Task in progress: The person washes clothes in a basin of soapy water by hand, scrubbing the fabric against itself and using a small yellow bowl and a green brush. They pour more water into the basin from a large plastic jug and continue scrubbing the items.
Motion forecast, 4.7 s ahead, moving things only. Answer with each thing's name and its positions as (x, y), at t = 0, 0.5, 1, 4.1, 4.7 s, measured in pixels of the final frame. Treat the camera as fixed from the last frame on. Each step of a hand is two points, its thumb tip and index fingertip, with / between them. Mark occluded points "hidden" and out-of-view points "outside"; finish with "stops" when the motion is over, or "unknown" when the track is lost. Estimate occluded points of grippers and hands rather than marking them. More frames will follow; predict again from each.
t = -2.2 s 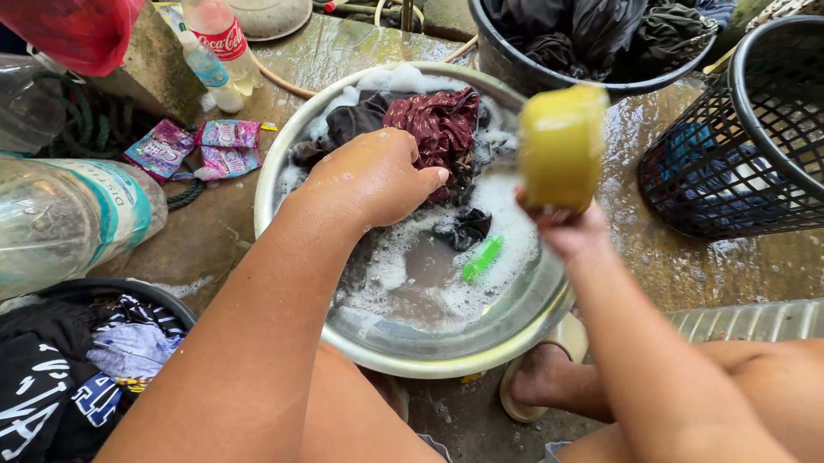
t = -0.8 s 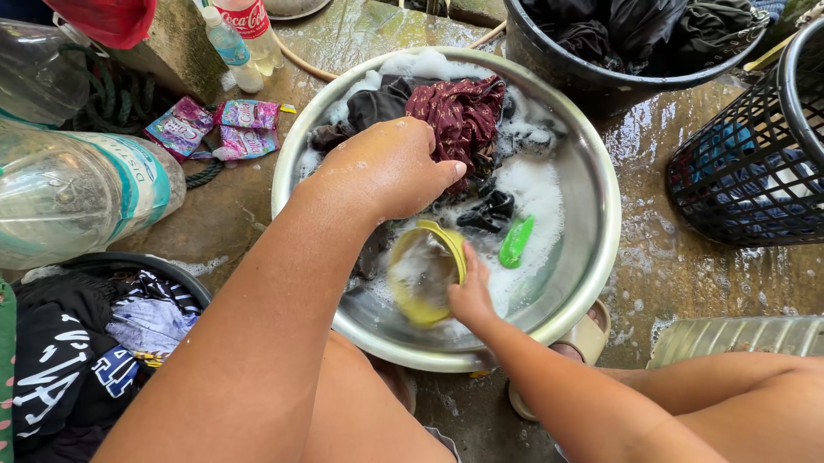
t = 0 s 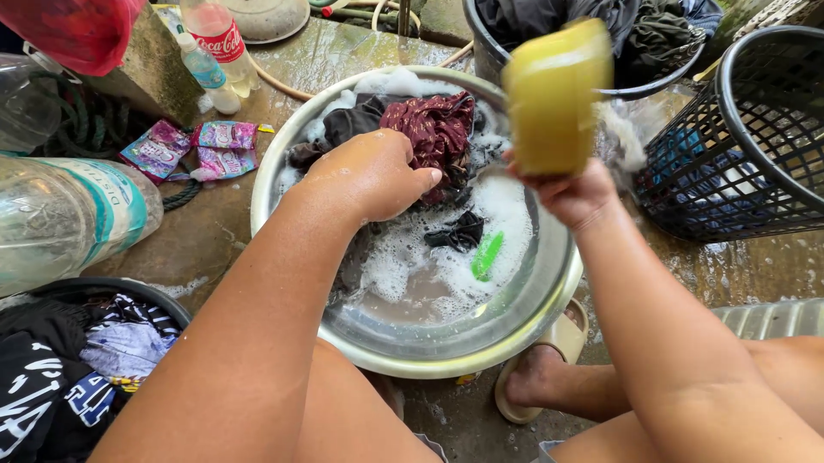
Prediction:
small yellow bowl: (556, 100) (458, 228) (391, 288) outside hidden
left hand: (437, 181)/(405, 181) (431, 184)/(400, 182) (432, 184)/(401, 179) (215, 429)/(214, 433) outside
right hand: (556, 145)/(528, 138) (489, 250)/(461, 217) (425, 299)/(428, 277) (621, 182)/(611, 158) outside

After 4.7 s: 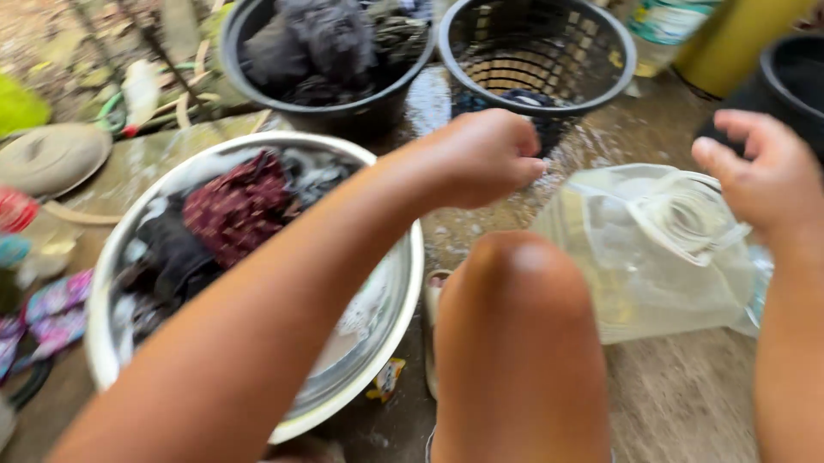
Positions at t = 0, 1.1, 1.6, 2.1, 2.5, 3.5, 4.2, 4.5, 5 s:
large clear plastic jug: (644, 251) (516, 202) (523, 208) (538, 183) (515, 166) (483, 161) (526, 160) (545, 207) (565, 233)
left hand: (544, 170)/(528, 163) (458, 160)/(448, 178) (449, 187)/(446, 202) (384, 234)/(386, 243) (378, 270)/(374, 268) (375, 271)/(379, 273) (377, 247)/(385, 249) (413, 206)/(414, 210) (563, 176)/(543, 169)
right hand: (699, 150)/(718, 123) (640, 213)/(638, 225) (609, 171)/(587, 186) (611, 125)/(606, 127) (562, 71)/(592, 48) (492, 53)/(510, 56) (595, 73)/(600, 78) (632, 146)/(631, 170) (604, 213)/(604, 222)

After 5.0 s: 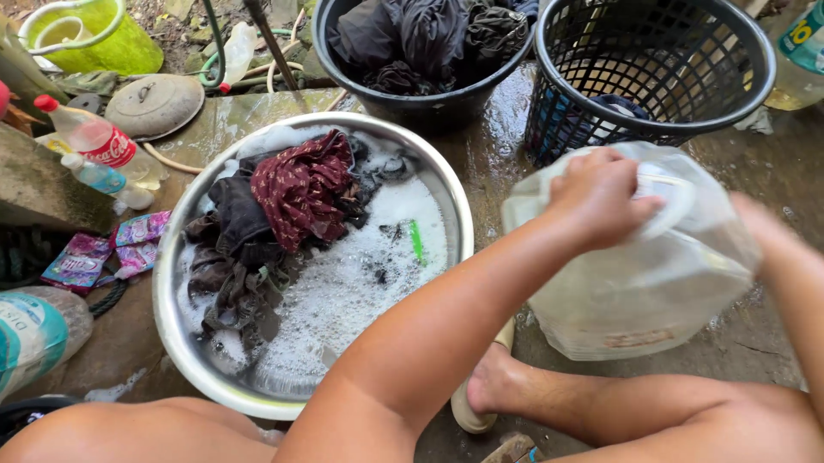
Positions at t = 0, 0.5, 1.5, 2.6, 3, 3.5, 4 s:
large clear plastic jug: (631, 257) (602, 260) stops
yellow Surf detergent sachet: hidden hidden (474, 315) (376, 263) (381, 261) (390, 264) (390, 262)
left hand: (646, 195)/(622, 182) (473, 395)/(473, 386) (457, 354)/(444, 325) (279, 252)/(264, 244) (272, 275)/(258, 260) (266, 291)/(253, 275) (270, 293)/(257, 282)
right hand: (686, 243)/(682, 252) (717, 153)/(723, 131) (447, 188)/(448, 158) (375, 274)/(378, 268) (379, 270)/(380, 261) (385, 275)/(386, 266) (384, 274)/(385, 265)

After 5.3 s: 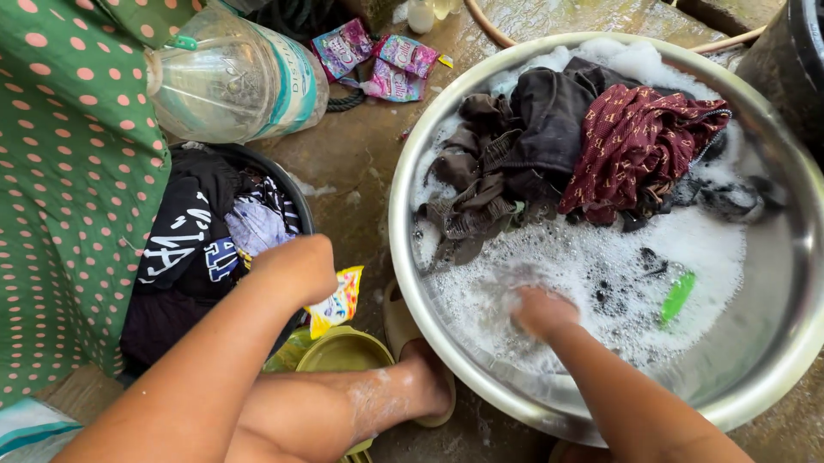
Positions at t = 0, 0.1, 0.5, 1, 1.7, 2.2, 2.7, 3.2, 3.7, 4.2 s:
yellow Surf detergent sachet: (335, 302) (335, 307) (333, 282) stops
left hand: (316, 279)/(315, 271) (319, 290)/(318, 282) (448, 284)/(447, 280) (501, 297)/(493, 288) (482, 254)/(489, 247) (447, 226)/(416, 180) (438, 218)/(414, 193) stops
right hand: (518, 310)/(514, 303) (520, 303)/(522, 309) (521, 318)/(517, 299) (568, 325)/(579, 315) (515, 313)/(517, 307) (503, 298)/(508, 298) (530, 295)/(534, 298) (538, 298)/(535, 306) (536, 286)/(537, 296) (536, 268)/(538, 276)

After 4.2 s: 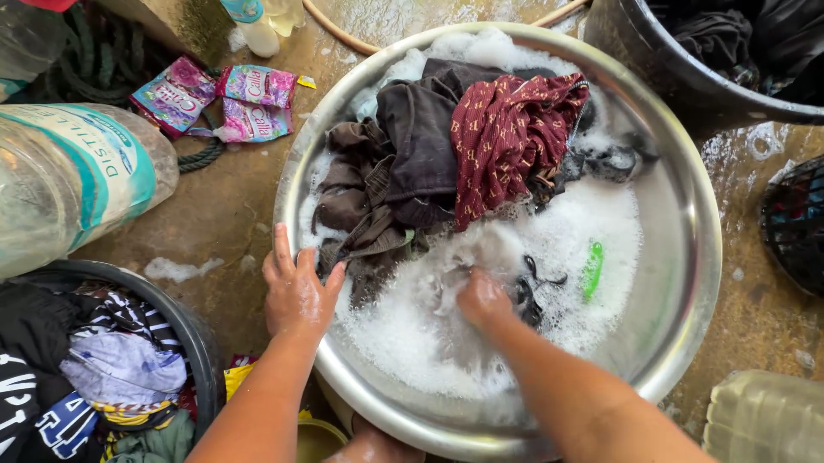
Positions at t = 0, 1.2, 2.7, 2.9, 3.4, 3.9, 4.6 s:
green scrub brush: (592, 270) (592, 270) (592, 270) (592, 270) (564, 270) (539, 270) hidden
small black cloth: (528, 296) (528, 296) (528, 296) (528, 296) (528, 296) (477, 267) (399, 221)
left hand: (343, 269)/(311, 250) (341, 269)/(311, 252) (414, 313)/(416, 306) (470, 325)/(465, 315) (463, 336)/(456, 323) (488, 327)/(474, 296) (404, 211)/(403, 202)
right hand: (465, 280)/(470, 284) (468, 320)/(467, 302) (526, 313)/(530, 291) (525, 303)/(538, 300) (553, 284)/(570, 250) (551, 280)/(558, 261) (464, 329)/(471, 320)

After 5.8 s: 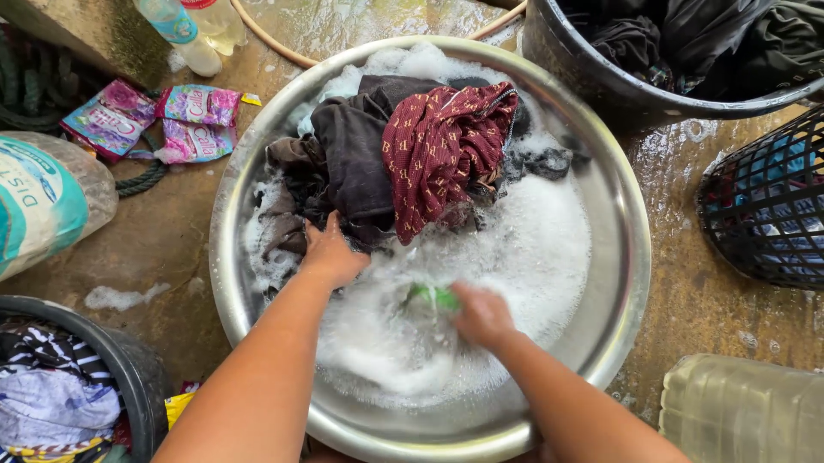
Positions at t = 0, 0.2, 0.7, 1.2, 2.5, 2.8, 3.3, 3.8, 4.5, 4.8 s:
green scrub brush: (434, 298) (454, 286) (451, 315) (466, 298) (470, 289) (556, 140) (544, 134) stops
bunch of maroon and dark clothes: (390, 165) (390, 165) (390, 165) (390, 165) (390, 165) (390, 165) (390, 165) (372, 157) (398, 232) (411, 258)
dark grey-green garment: hidden hidden hidden hidden (433, 265) (472, 320) (436, 315) (446, 124) (444, 218) (452, 251)
left hand: (368, 259)/(327, 208) (366, 259)/(327, 208) (367, 259)/(326, 208) (372, 276)/(346, 242) (430, 321)/(430, 304) (450, 323)/(444, 303) (439, 304)/(436, 304) (383, 143)/(316, 96) (406, 221)/(377, 214) (411, 252)/(384, 242)
right hand: (452, 317)/(452, 300) (449, 306)/(462, 297) (448, 313)/(457, 314) (474, 296)/(482, 286) (473, 308)/(474, 303) (543, 173)/(542, 166) (448, 299)/(445, 291) (476, 52)/(476, 41) (458, 185)/(481, 194) (477, 224)/(499, 232)

